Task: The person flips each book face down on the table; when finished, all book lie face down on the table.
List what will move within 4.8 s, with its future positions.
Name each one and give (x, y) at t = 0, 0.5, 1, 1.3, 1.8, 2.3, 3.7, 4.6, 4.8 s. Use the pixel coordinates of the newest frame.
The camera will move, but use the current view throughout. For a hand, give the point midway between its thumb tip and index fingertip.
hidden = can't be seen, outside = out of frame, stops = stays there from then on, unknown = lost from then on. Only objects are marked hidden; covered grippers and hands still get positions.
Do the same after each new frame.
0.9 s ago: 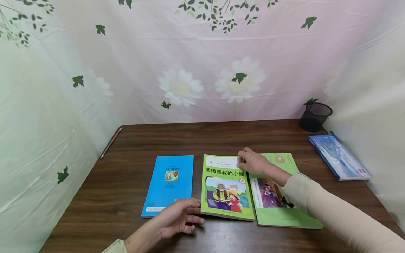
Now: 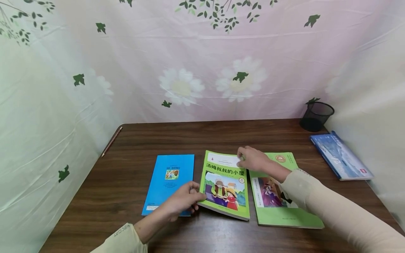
lime green Uncle Tom's Cabin book: (225, 184) (223, 183) (223, 183) (224, 182) (225, 182) (225, 184) (231, 182) (236, 178) (233, 176)
left hand: (207, 195) (204, 193) (206, 193) (207, 193) (208, 195) (210, 196) (209, 179) (211, 185) (211, 185)
right hand: (240, 163) (226, 150) (212, 147) (211, 147) (211, 150) (212, 151) (218, 145) (225, 141) (226, 139)

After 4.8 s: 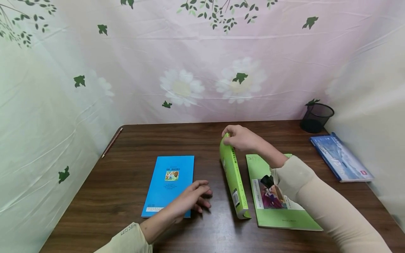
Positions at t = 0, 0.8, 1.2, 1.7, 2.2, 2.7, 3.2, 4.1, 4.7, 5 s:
lime green Uncle Tom's Cabin book: (234, 177) (231, 172) (225, 168) (223, 166) (222, 165) (223, 165) (223, 165) stops
left hand: (211, 186) (212, 187) (213, 188) (213, 187) (213, 187) (213, 188) (213, 189) (208, 192) stops
right hand: (226, 140) (229, 134) (228, 130) (227, 127) (227, 126) (229, 126) (230, 126) (233, 127) (235, 129) (236, 130)

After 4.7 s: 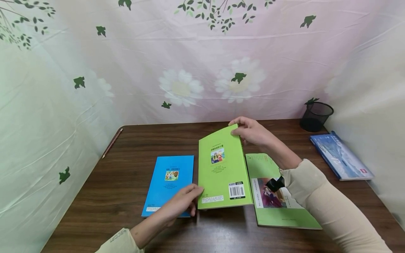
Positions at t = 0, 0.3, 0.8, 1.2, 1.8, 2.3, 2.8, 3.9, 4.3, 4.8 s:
lime green Uncle Tom's Cabin book: (223, 167) (223, 168) (223, 169) (222, 170) (221, 171) (221, 172) (221, 174) (222, 178) stops
right hand: (234, 129) (234, 130) (235, 131) (236, 132) (234, 134) (236, 135) (236, 139) (239, 144) stops

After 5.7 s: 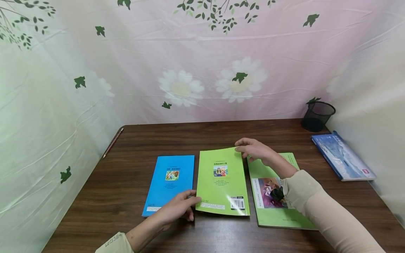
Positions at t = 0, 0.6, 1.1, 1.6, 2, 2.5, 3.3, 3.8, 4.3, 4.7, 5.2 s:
left hand: (203, 198) (201, 199) (200, 201) (200, 204) (200, 205) (200, 207) (199, 208) (198, 208) (204, 219) (207, 226) (207, 226)
right hand: (239, 148) (238, 150) (237, 151) (235, 152) (235, 154) stops

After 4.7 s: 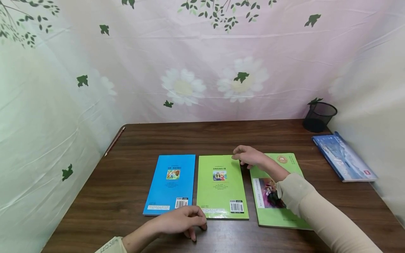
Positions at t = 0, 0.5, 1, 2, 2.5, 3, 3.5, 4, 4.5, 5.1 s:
left hand: (208, 225) (208, 225) (207, 224) (205, 223) (206, 222) (208, 221) (225, 212) (239, 205) (252, 209) (259, 215)
right hand: (236, 156) (236, 156) (236, 155) (234, 155) (233, 155) (234, 155) (238, 152) (255, 148) (277, 153) (290, 157)

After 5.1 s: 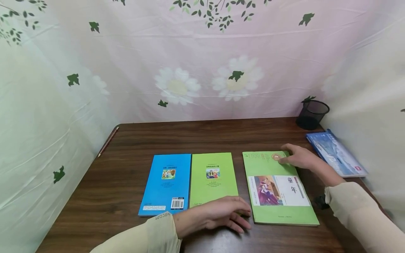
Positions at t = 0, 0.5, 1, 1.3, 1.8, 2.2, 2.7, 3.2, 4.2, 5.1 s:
thick pale green Childhood book: (278, 187) (278, 187) (278, 187) (278, 187) (278, 186) (278, 185) (277, 184) (277, 183) (272, 180) (274, 180)
left hand: (255, 214) (257, 215) (257, 214) (257, 214) (256, 216) (256, 215) (260, 213) (262, 205) (260, 202) (263, 202)
right hand: (285, 155) (287, 156) (287, 156) (287, 156) (287, 157) (287, 156) (288, 155) (288, 155) (280, 148) (245, 143)

